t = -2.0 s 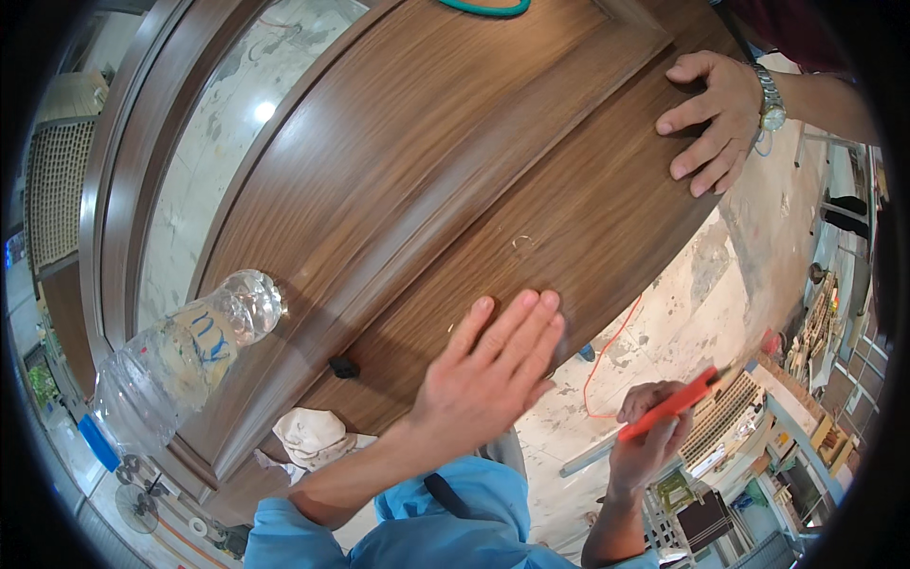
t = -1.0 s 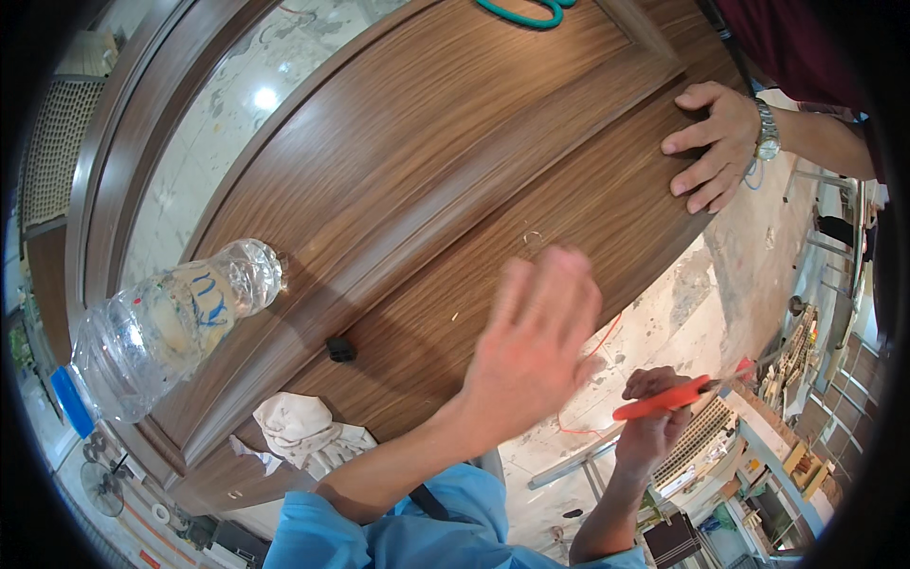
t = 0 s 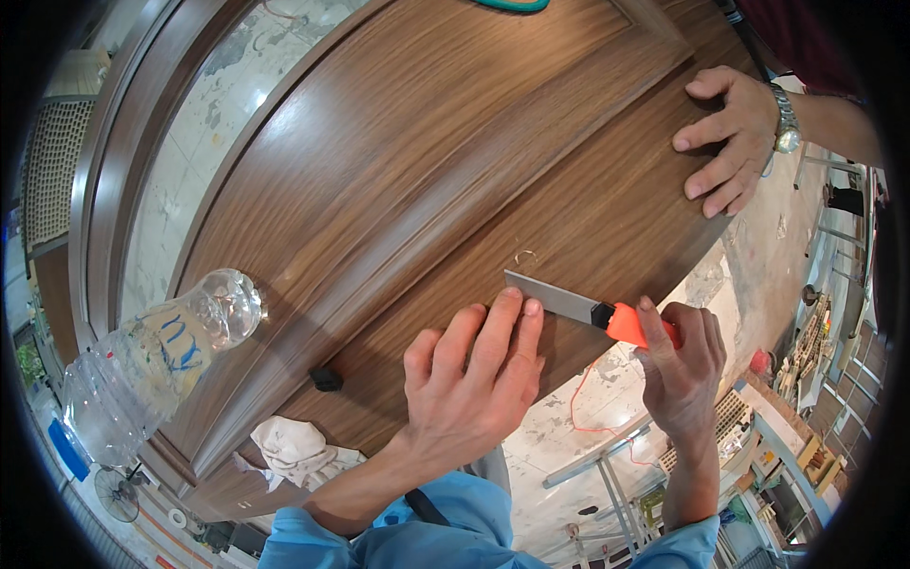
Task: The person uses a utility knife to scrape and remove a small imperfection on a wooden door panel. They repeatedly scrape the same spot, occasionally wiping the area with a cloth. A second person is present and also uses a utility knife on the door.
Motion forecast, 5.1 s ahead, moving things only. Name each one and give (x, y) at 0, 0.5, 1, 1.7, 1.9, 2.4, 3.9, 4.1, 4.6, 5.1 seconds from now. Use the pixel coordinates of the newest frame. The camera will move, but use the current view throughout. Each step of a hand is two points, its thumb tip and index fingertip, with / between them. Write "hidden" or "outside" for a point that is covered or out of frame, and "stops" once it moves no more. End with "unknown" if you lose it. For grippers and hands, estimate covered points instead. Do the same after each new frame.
orange utility knife: (616, 320) (624, 310) (626, 307) (626, 308) (626, 309) (626, 309) hidden (629, 309) (630, 307) (635, 299)
left hand: (524, 359)/(525, 309) (534, 357)/(520, 307) (540, 356)/(518, 306) (541, 358)/(519, 308) (534, 356)/(523, 308) (542, 358)/(518, 307) unknown
right hand: (633, 346)/(637, 297) (654, 339)/(646, 283) (659, 335)/(647, 275) stops

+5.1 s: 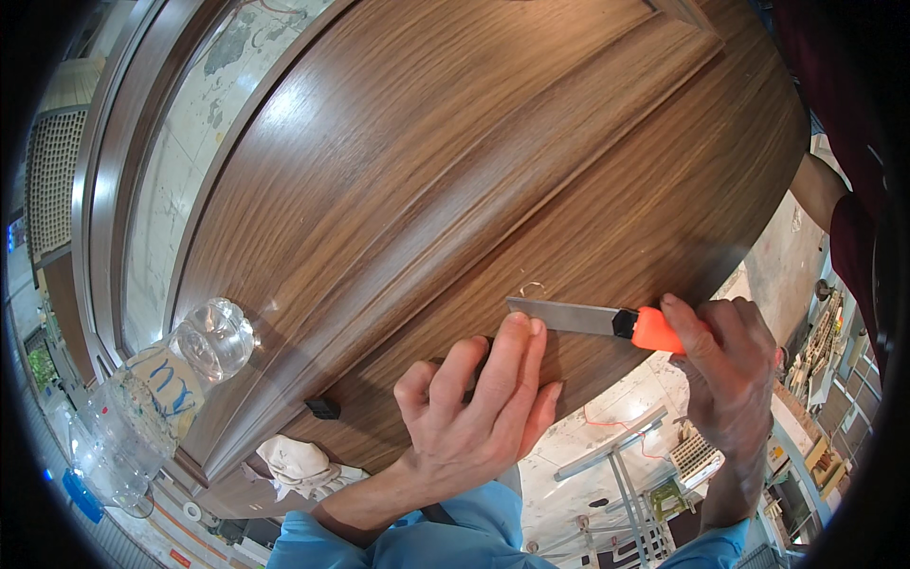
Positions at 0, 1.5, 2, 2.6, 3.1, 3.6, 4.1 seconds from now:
orange utility knife: (640, 326) (665, 288) (629, 275) (629, 273) (691, 358) (650, 334) (598, 309)
left hand: (547, 387)/(518, 331) (561, 382)/(547, 332) (537, 377)/(513, 331) (541, 375)/(515, 330) (589, 417)/(578, 397) (536, 404)/(528, 380) (565, 400)/(548, 364)
right hand: (675, 352)/(666, 296) (715, 288)/(687, 245) (688, 275)/(644, 238) (690, 278)/(638, 235) (678, 387)/(664, 359) (625, 343)/(607, 308) (588, 331)/(583, 314)

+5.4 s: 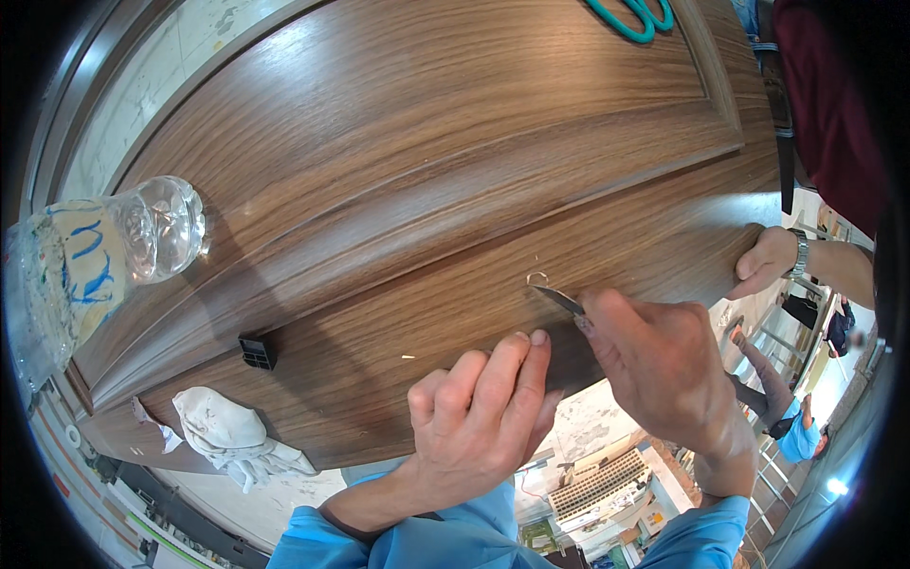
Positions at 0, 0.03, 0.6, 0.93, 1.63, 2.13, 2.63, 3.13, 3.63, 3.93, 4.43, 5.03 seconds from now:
orange utility knife: (591, 314) (592, 314) (594, 312) (595, 310) (597, 305) (599, 303) (601, 304) (602, 305) (603, 307) (604, 307) (605, 306) (608, 346)
right hand: (597, 339)/(609, 332) (598, 339)/(610, 331) (602, 335)/(611, 327) (602, 332)/(611, 325) (613, 323)/(618, 314) (613, 320)/(619, 311) (615, 320)/(624, 312) (612, 318)/(622, 312) (614, 319)/(624, 314) (614, 320)/(625, 315) (617, 319)/(629, 314) (579, 375)/(589, 320)

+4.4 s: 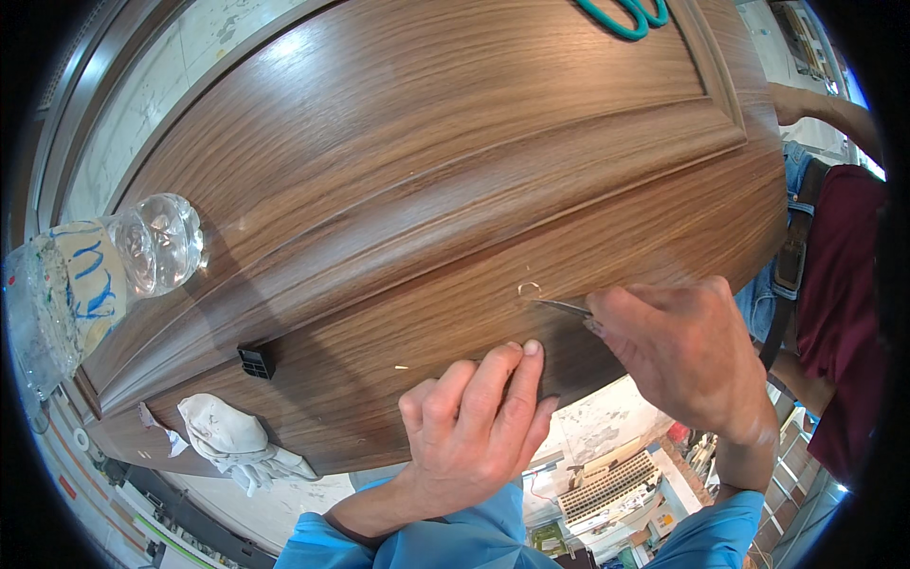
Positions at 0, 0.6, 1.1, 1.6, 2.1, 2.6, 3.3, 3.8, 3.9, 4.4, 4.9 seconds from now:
orange utility knife: (597, 317) (608, 361) (596, 356) (593, 360) (594, 359) (595, 358) (602, 358) (601, 361) (602, 361) (621, 347) (798, 254)
right hand: (610, 330)/(621, 325) (572, 387)/(580, 332) (549, 373)/(563, 300) (543, 373)/(560, 300) unknown

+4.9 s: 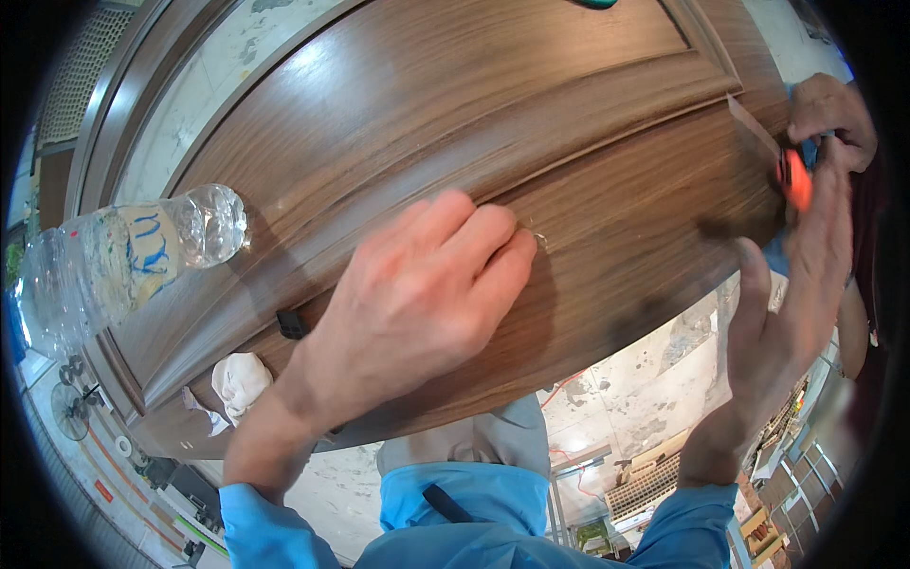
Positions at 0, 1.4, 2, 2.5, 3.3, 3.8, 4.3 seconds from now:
orange utility knife: (793, 176) (644, 190) stops
left hand: (493, 276)/(509, 246) (480, 247)/(507, 227) (335, 384)/(331, 362) (338, 393)/(331, 373) stops
right hand: (768, 233)/(808, 165) (615, 334)/(618, 298) (595, 323)/(592, 291) (578, 328)/(609, 275) (583, 334)/(579, 318) (574, 340)/(574, 319) (579, 339)/(577, 313)

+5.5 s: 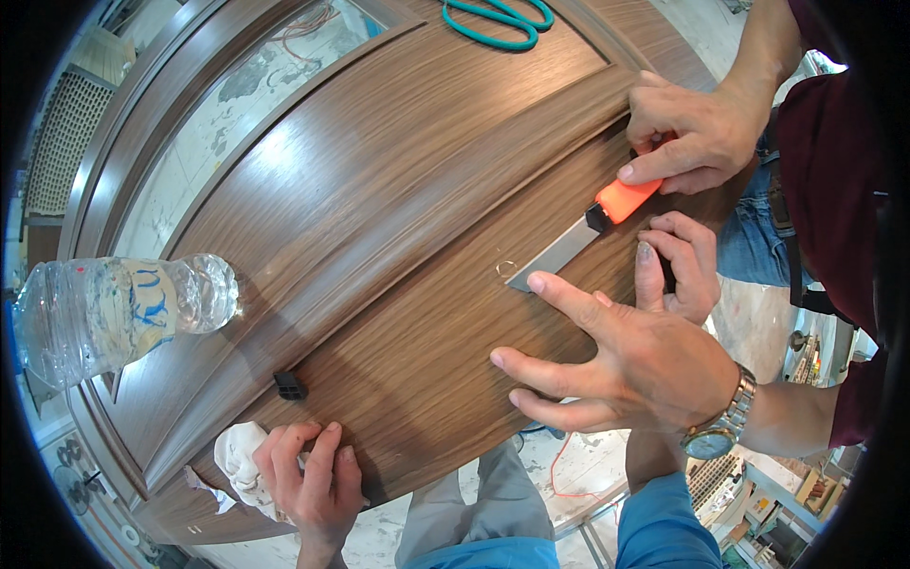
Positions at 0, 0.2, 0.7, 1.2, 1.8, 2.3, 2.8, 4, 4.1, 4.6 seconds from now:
orange utility knife: (610, 208) (610, 208) (610, 208) (610, 208) (610, 208) (610, 208) (708, 136) (626, 302) (625, 298) (630, 304)
left hand: (338, 454)/(330, 433) (339, 454)/(331, 433) (340, 454)/(329, 433) (352, 449)/(341, 428) (361, 457)/(348, 436) (362, 459)/(350, 436) (447, 465)/(441, 448) (625, 344)/(618, 306) stops
right hand: (572, 380)/(549, 381) (576, 358)/(549, 353) (589, 328)/(590, 266) (555, 342)/(518, 310) (554, 325)/(516, 309) (555, 304)/(515, 303) (703, 152)/(700, 110) (675, 340)/(618, 284) (675, 335)/(616, 279) (682, 333)/(619, 282)

